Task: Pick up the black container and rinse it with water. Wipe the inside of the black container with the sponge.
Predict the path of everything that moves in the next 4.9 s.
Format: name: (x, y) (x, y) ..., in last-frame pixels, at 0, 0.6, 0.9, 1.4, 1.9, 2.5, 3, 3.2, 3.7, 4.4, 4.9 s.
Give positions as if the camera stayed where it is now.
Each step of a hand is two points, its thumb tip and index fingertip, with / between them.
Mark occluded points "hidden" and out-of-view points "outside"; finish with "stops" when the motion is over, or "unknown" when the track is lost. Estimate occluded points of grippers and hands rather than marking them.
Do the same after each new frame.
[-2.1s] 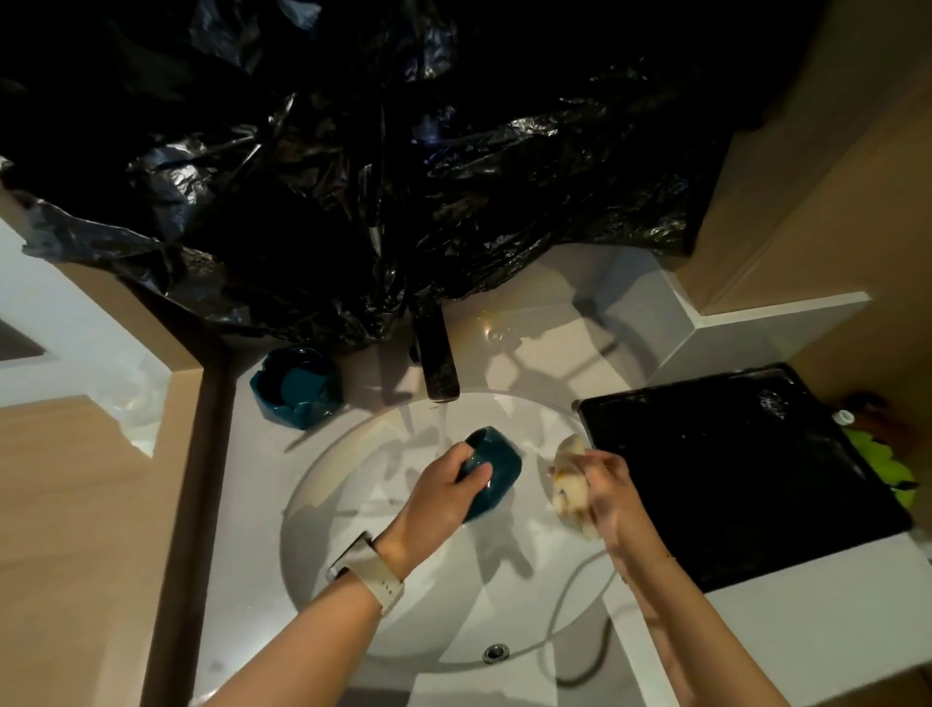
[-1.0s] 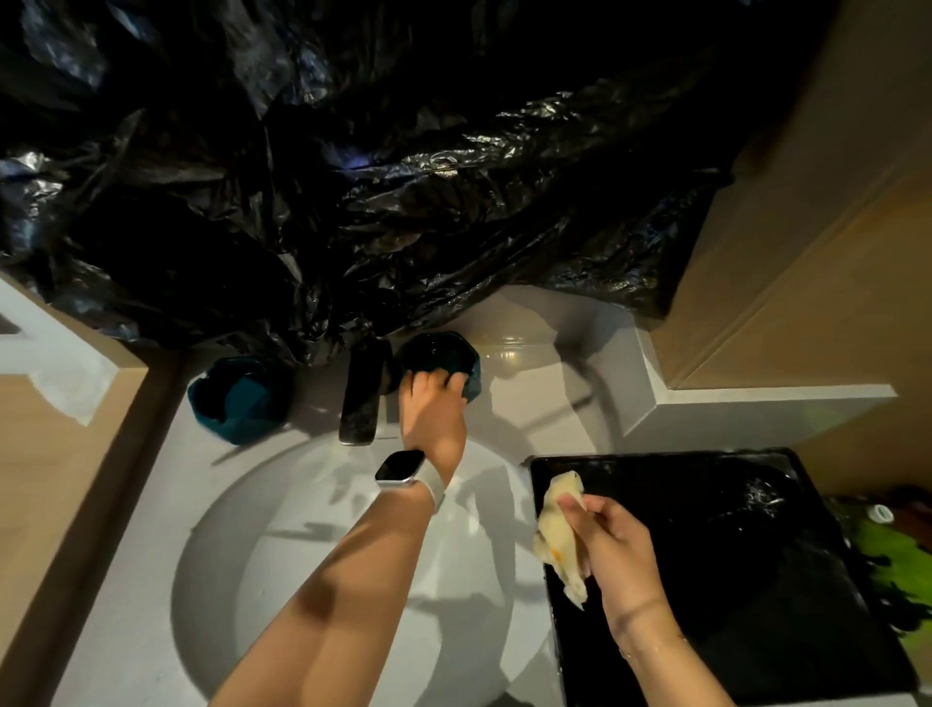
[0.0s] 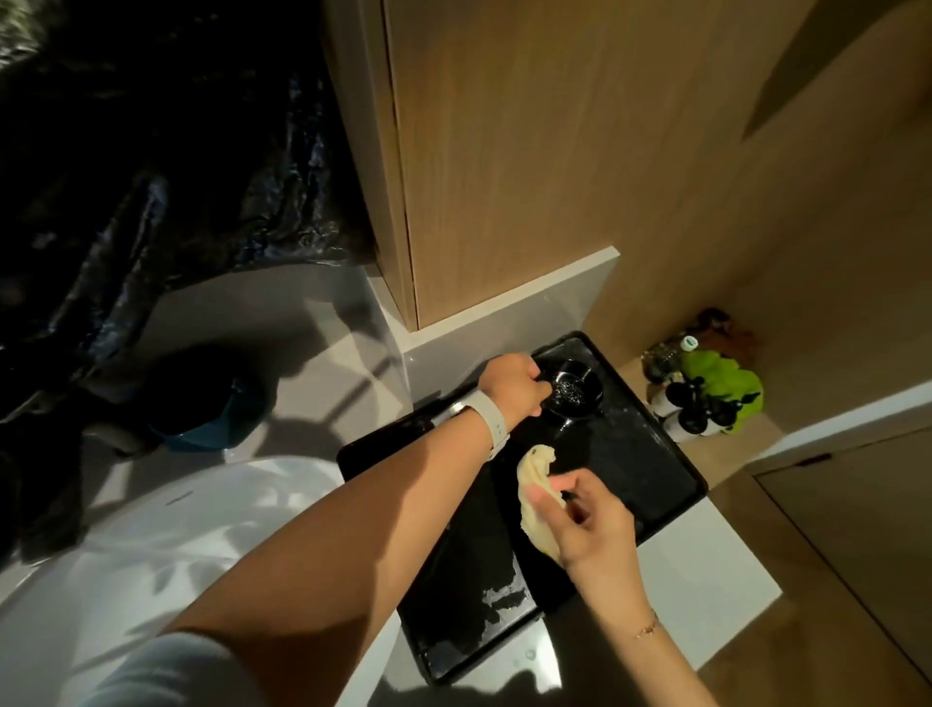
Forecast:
small round black container: (572, 391) (375, 455) (216, 536) (159, 560) (142, 577) (81, 599) (142, 567) (152, 567) (159, 553) (161, 563) (167, 560)
cream spotted sponge cloth: (539, 503) (456, 530) (313, 566) (265, 578) (255, 593) (243, 597) (133, 562) (156, 575) (150, 562) (169, 562) (162, 571)
left hand: (545, 387)/(540, 384) (349, 482)/(360, 479) (181, 561)/(197, 555) (118, 585)/(162, 561) (102, 607)/(132, 576) (45, 615)/(68, 590) (115, 575)/(141, 564) (121, 577)/(146, 563) (123, 552)/(155, 547) (130, 545)/(166, 546) (132, 554)/(163, 553)
right hand: (529, 487)/(535, 490) (455, 513)/(448, 505) (308, 544)/(307, 544) (257, 551)/(256, 556) (246, 569)/(247, 569) (230, 570)/(236, 583) (130, 570)/(117, 572) (161, 559)/(169, 559) (157, 543)/(158, 548) (172, 561)/(155, 567) (168, 569)/(157, 571)

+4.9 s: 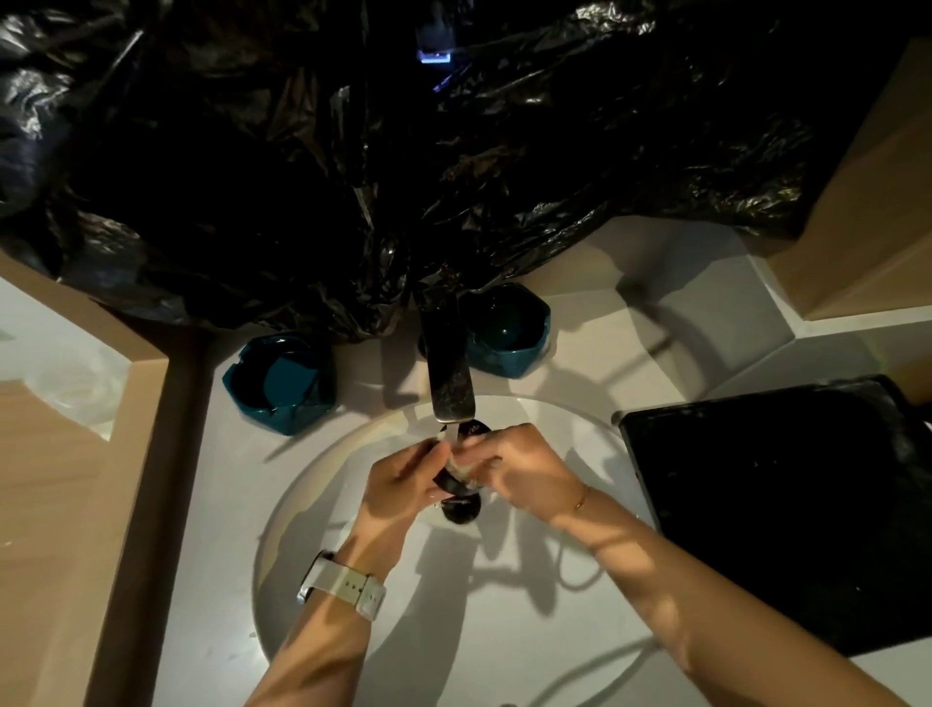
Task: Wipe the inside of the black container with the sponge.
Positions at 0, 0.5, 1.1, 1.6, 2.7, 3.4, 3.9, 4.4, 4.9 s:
small round black container: (460, 459) (446, 462) (456, 458) (439, 459) (434, 462) (436, 455) (434, 472) (449, 483) (462, 471)
cream spotted sponge cloth: (463, 468) (513, 431) (493, 463) (476, 451) (469, 451) (464, 447) (459, 455) (479, 454) (495, 477)
left hand: (445, 444)/(458, 453) (430, 458)/(434, 456) (432, 462)/(447, 450) (430, 462)/(439, 448) (409, 451)/(415, 453) (407, 431)/(421, 440) (405, 447)/(415, 458) (439, 453)/(436, 455) (457, 475)/(451, 486)
right hand: (468, 468)/(459, 466) (515, 418)/(521, 414) (499, 415)/(475, 438) (466, 433)/(450, 436) (466, 449)/(456, 452) (461, 446)/(451, 463) (452, 470)/(452, 476) (466, 445)/(456, 462) (483, 415)/(462, 442)

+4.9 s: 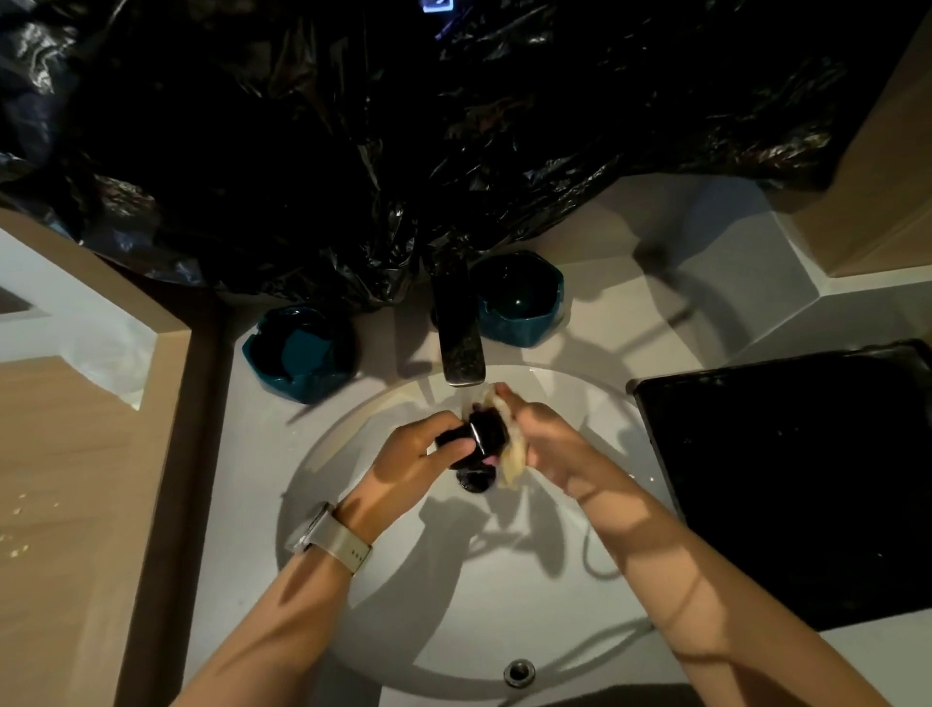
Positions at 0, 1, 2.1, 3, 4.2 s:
small round black container: (475, 437) (440, 434) (458, 447) (446, 450) (441, 419)
cream spotted sponge cloth: (508, 445) (495, 420) (476, 420) (470, 448) (480, 438)
left hand: (470, 441)/(464, 451) (410, 421)/(436, 411) (436, 420)/(457, 419) (433, 432)/(448, 451) (419, 416)/(439, 417)
right hand: (495, 383)/(475, 411) (475, 412)/(494, 379) (467, 420)/(463, 416) (443, 397)/(443, 415) (484, 402)/(484, 415)

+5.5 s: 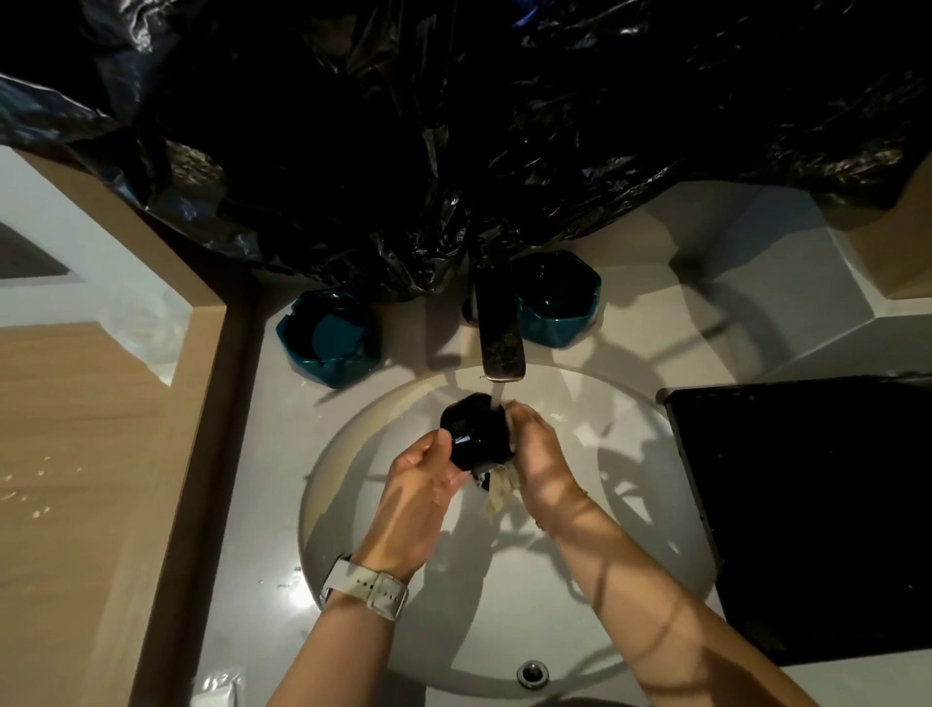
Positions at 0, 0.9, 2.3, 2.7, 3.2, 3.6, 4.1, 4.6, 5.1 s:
small round black container: (478, 433) (496, 415) (479, 429) (489, 438) (486, 444) (493, 449) (478, 406) (494, 413) (493, 409)
cream spotted sponge cloth: (501, 487) (534, 459) (492, 430) (496, 414) (547, 414) (527, 420) (499, 440) (515, 435) (518, 441)
left hand: (446, 432)/(478, 420) (477, 422)/(480, 407) (474, 410)/(491, 411) (479, 419)/(498, 428) (486, 447)/(483, 419) (489, 437)/(495, 428) (468, 403)/(475, 381) (490, 426)/(474, 394) (487, 406)/(496, 391)
right hand: (506, 412)/(488, 416) (512, 396)/(517, 422) (486, 433)/(480, 430) (488, 417)/(490, 423) (561, 378)/(550, 380) (517, 438)/(513, 366) (490, 402)/(498, 430) (503, 411)/(510, 426) (503, 405)/(505, 432)

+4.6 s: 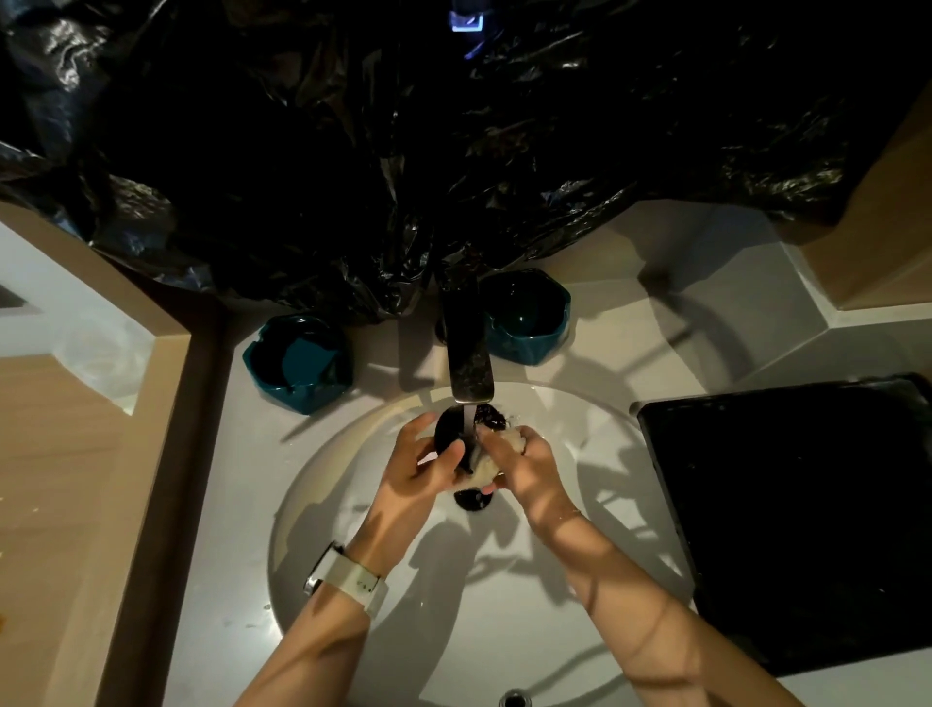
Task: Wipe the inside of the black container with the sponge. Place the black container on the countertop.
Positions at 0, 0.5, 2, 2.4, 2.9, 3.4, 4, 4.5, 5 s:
small round black container: (467, 434) (465, 430) (475, 414) (457, 420) (450, 454) (456, 464) (619, 345) (614, 326) (603, 319)
cream spotted sponge cloth: (491, 455) (493, 462) (560, 435) (548, 346) (569, 412) (603, 501) (720, 463) (718, 459) (573, 473)
left hand: (463, 448)/(448, 416) (459, 428)/(469, 412) (482, 448)/(475, 404) (468, 452)/(462, 408) (440, 470)/(443, 446) (468, 515)/(466, 446) (637, 348)/(637, 351) (638, 337)/(630, 342) (558, 485)/(569, 464)
right hand: (478, 431)/(486, 446) (477, 426)/(480, 452) (536, 409)/(548, 418) (520, 328)/(509, 226) (540, 380)/(526, 296) (578, 469)/(584, 443) (702, 436)/(720, 436) (696, 445)/(712, 437) (607, 452)/(582, 442)

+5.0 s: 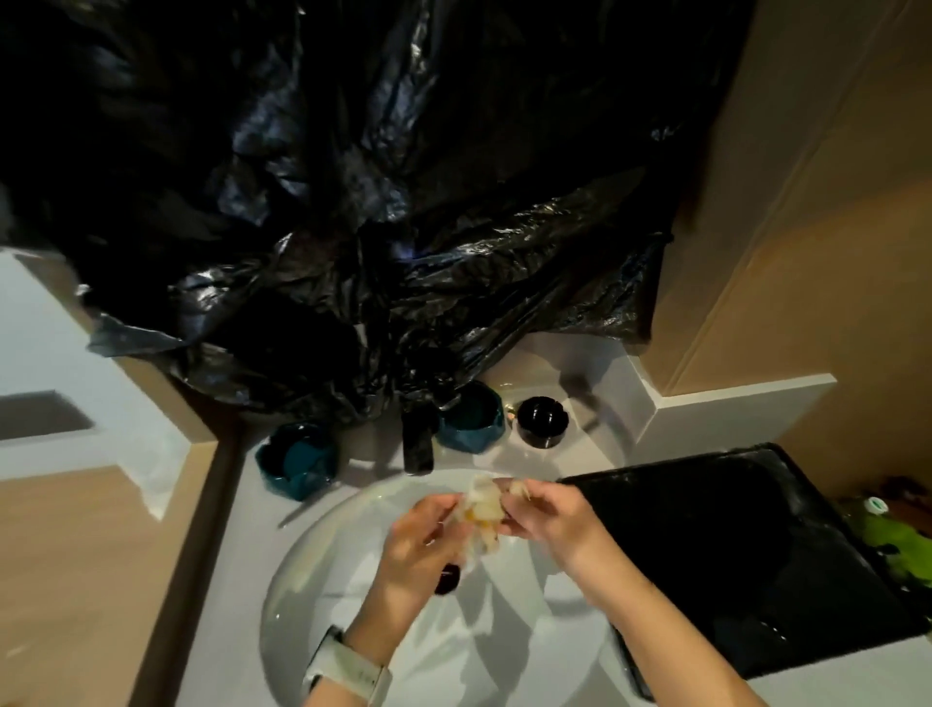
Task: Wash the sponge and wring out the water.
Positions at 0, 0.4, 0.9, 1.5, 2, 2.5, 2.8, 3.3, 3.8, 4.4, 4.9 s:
cream spotted sponge cloth: (482, 513) (448, 532) (404, 525) (446, 561) (454, 547) (439, 554) (423, 545) (439, 566) (437, 554) (448, 574) hidden
left hand: (471, 522)/(477, 505) (384, 555)/(375, 547) (355, 512)/(366, 515) (418, 571)/(395, 550) (415, 578)/(408, 553) (455, 552)/(456, 539) (451, 611)/(477, 547) (460, 592)/(452, 590) (436, 548)/(431, 544) (449, 605)/(432, 608) (432, 555)/(424, 550)
right hand: (504, 497)/(490, 493) (497, 428)/(495, 470) (455, 394)/(453, 425) (480, 594)/(501, 554) (473, 535)/(505, 524) (451, 564)/(459, 552) (444, 534)/(436, 536) (465, 583)/(446, 515) (424, 584)/(451, 565) (460, 579)/(463, 584) (426, 595)/(440, 576)

